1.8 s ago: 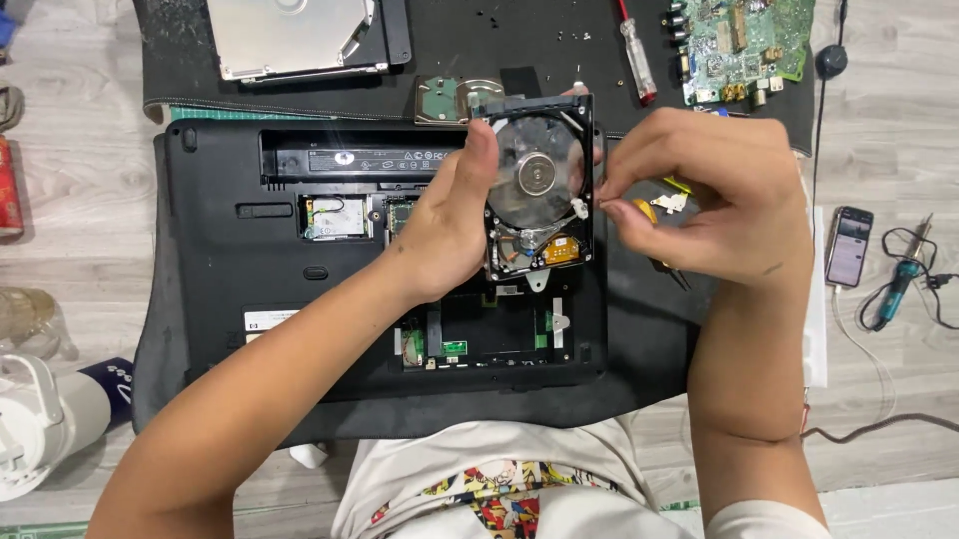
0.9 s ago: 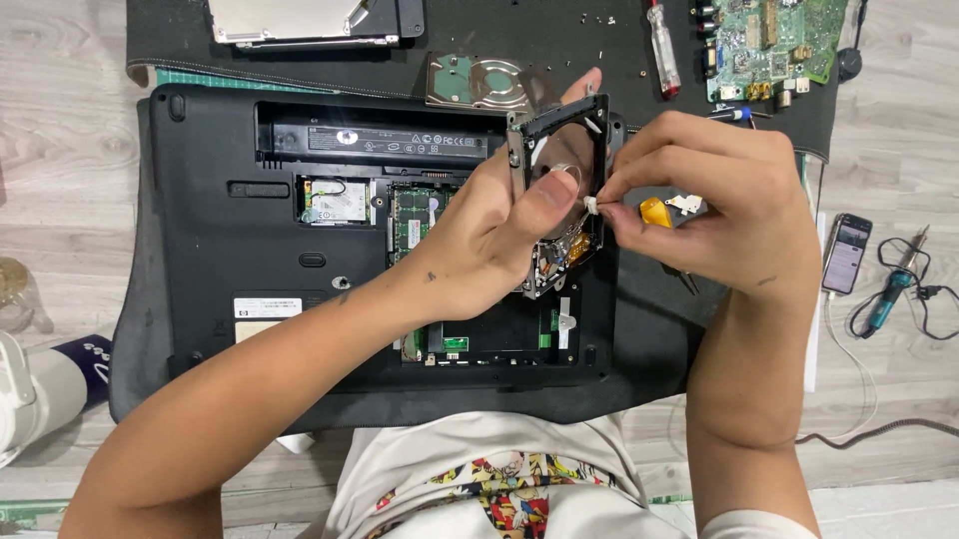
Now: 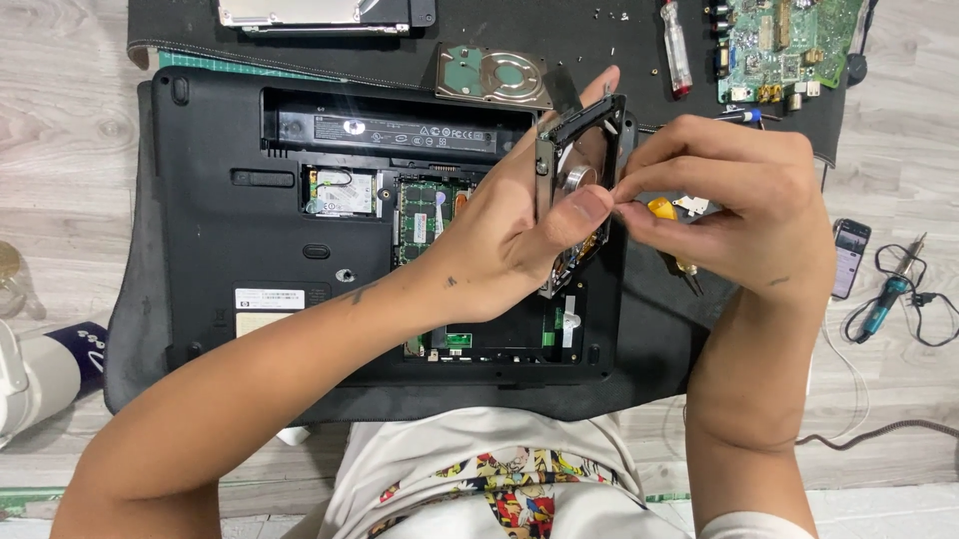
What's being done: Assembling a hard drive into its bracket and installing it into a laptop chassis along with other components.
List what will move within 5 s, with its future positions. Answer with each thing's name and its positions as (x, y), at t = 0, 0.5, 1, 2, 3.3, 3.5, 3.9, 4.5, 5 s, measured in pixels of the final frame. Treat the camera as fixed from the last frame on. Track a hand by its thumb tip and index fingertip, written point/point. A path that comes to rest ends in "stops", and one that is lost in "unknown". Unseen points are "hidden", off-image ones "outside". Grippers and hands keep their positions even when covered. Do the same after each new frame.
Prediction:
opened hard drive in bracket: (581, 192) (579, 187) (580, 184) (569, 168) (583, 200) (579, 208) (586, 222) stops
left hand: (603, 191)/(606, 80) (607, 206)/(602, 72) (618, 208)/(601, 71) (557, 117)/(528, 173) (571, 165)/(546, 208) (570, 183)/(561, 210) (568, 227)/(534, 234) (567, 227)/(559, 233) (562, 201)/(568, 209)
right hand: (611, 194)/(620, 196) (603, 190)/(619, 193) (611, 195)/(611, 187) (624, 174)/(620, 174) (699, 178)/(713, 195) (715, 177)/(726, 186) (710, 158)/(733, 192) (720, 151)/(692, 173) (696, 159)/(654, 185)

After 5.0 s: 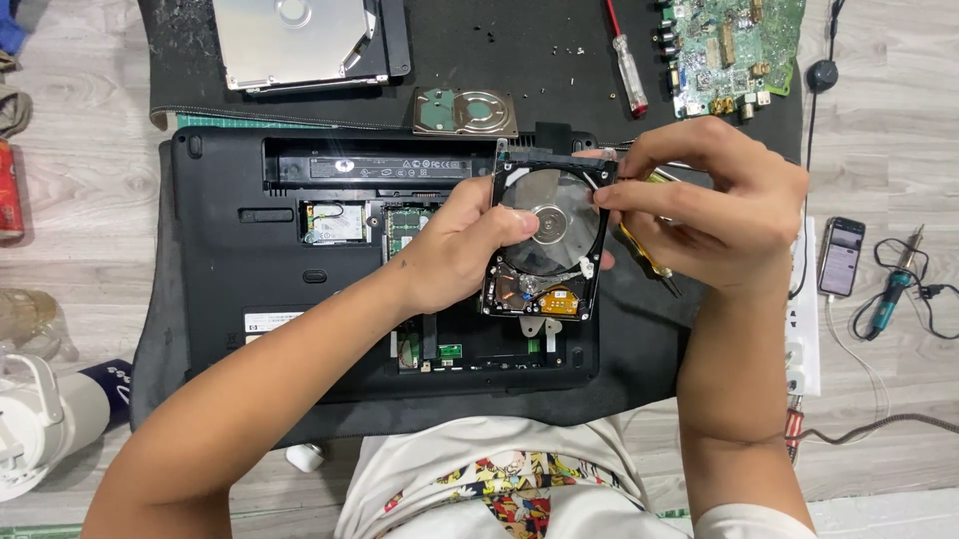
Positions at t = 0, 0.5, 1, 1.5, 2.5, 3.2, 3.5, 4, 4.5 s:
opened hard drive in bracket: (548, 235) (545, 224) (531, 226) (530, 241) (553, 215) (556, 180) (559, 180) (561, 188) (562, 196)
left hand: (529, 215)/(538, 223) (526, 205)/(530, 208) (475, 135)/(595, 183) (506, 175)/(583, 195) (502, 149)/(588, 182) (523, 193)/(557, 130) (534, 200)/(561, 130) (538, 202)/(562, 139) (517, 220)/(569, 148)
right hand: (633, 169)/(598, 194) (636, 164)/(596, 180) (642, 157)/(624, 171) (659, 155)/(660, 162) (635, 150)/(629, 157) (649, 128)/(641, 134) (651, 130)/(643, 137) (649, 135)/(647, 145) (642, 138)/(642, 148)

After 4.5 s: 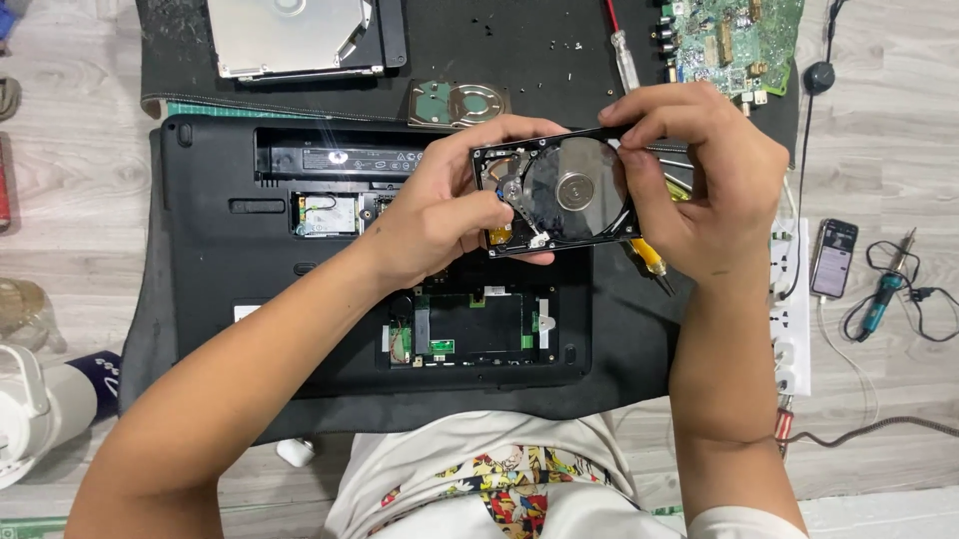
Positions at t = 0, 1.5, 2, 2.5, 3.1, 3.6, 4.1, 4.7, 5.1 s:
opened hard drive in bracket: (557, 190) (561, 173) (552, 182) (552, 183) (550, 200) (547, 202) (553, 206) (554, 212) (560, 220)
left hand: (511, 214)/(565, 142) (550, 180)/(545, 141) (532, 181)/(526, 165) (531, 186)/(525, 174) (529, 265)/(515, 174) (510, 258)/(511, 171) (504, 259)/(514, 169) (501, 263)/(518, 166) (469, 164)/(458, 107)
right hand: (639, 132)/(639, 143) outside outside outside outside (618, 17)/outside (660, 73)/(652, 62) (655, 88)/(647, 83) (655, 91)/(650, 86)

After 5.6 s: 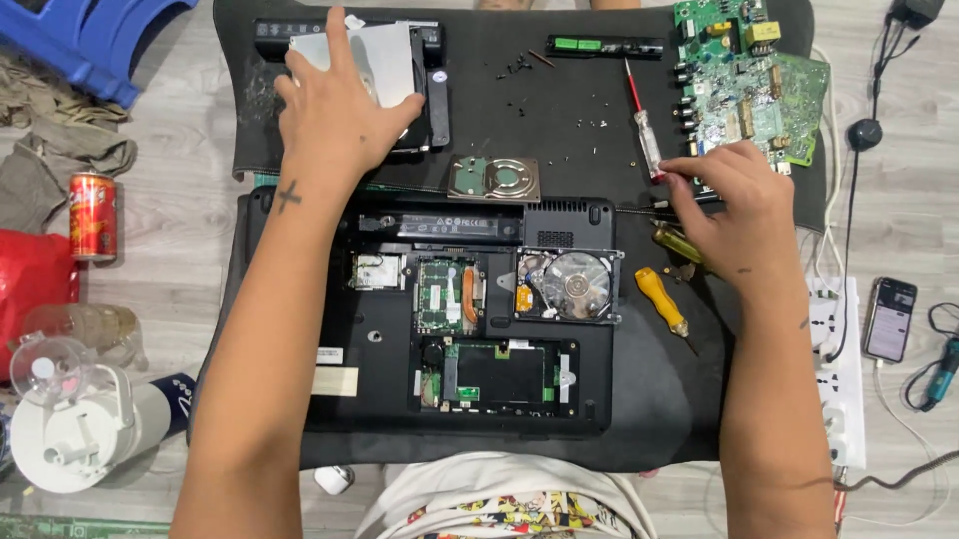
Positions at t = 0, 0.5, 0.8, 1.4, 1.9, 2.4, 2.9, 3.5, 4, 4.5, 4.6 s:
silver optical drive cover: (360, 72) (401, 68) (623, 169) (839, 80) (789, 112) (786, 120) (736, 130) (612, 235) (597, 244) (661, 177) (650, 177)
left hand: (417, 97)/(333, 8) (464, 72)/(418, 6) (619, 261)/(619, 149) (390, 115)/(345, 40) (365, 88)/(372, 68) (336, 100)/(298, 57) (336, 104)/(302, 53) (582, 296)/(612, 153) (583, 314)/(629, 188) (595, 229)/(558, 103) (570, 222)/(543, 86)
right hand: (676, 172)/(665, 171) (658, 181)/(644, 167) (661, 204)/(680, 235) (870, 119)/(950, 85) (846, 135)/(917, 85) (848, 133)/(912, 83) (795, 144)/(846, 88) (661, 204)/(665, 154) (646, 209)/(646, 162) (720, 185)/(735, 170) (704, 204)/(706, 206)

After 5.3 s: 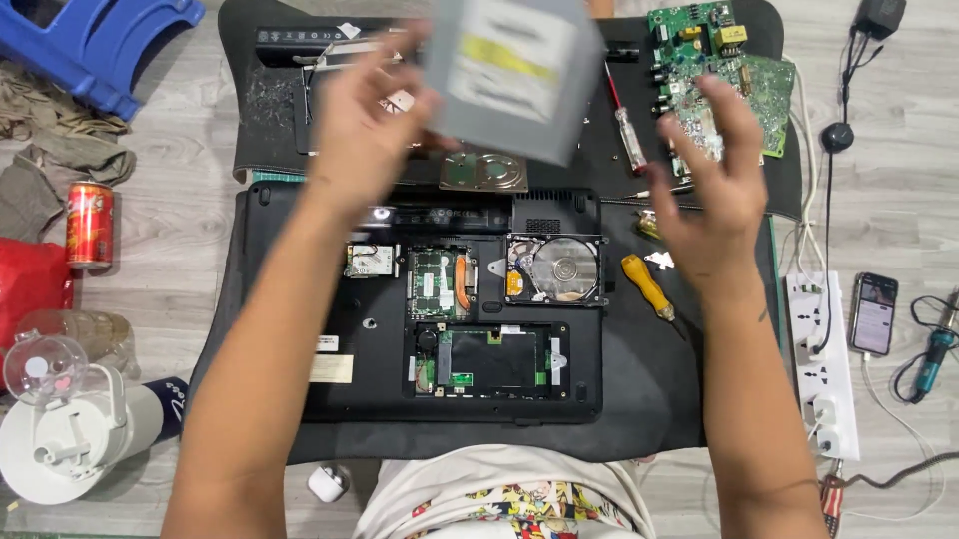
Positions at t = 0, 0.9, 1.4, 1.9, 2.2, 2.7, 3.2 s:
opened hard drive in bracket: (554, 269) (554, 269) (554, 269) (561, 277) (560, 291) (553, 311) (561, 318)
silver optical drive cover: (506, 72) (338, 90) (349, 107) stops
small metal magnet plate: (659, 260) (659, 260) (659, 260) (659, 260) (657, 259) (646, 241) (599, 239)
left hand: (435, 104)/(425, 28) (300, 110)/(281, 75) (375, 108)/(361, 72) (518, 318)/(525, 232) (504, 310)/(539, 238) (483, 287)/(561, 251) (543, 251)/(563, 237)
right hand: (661, 153)/(659, 124) (639, 174)/(629, 160) (631, 183)/(623, 167) (690, 184)/(683, 177) (668, 267)/(661, 258) (649, 258)/(658, 253) (605, 239)/(632, 240)

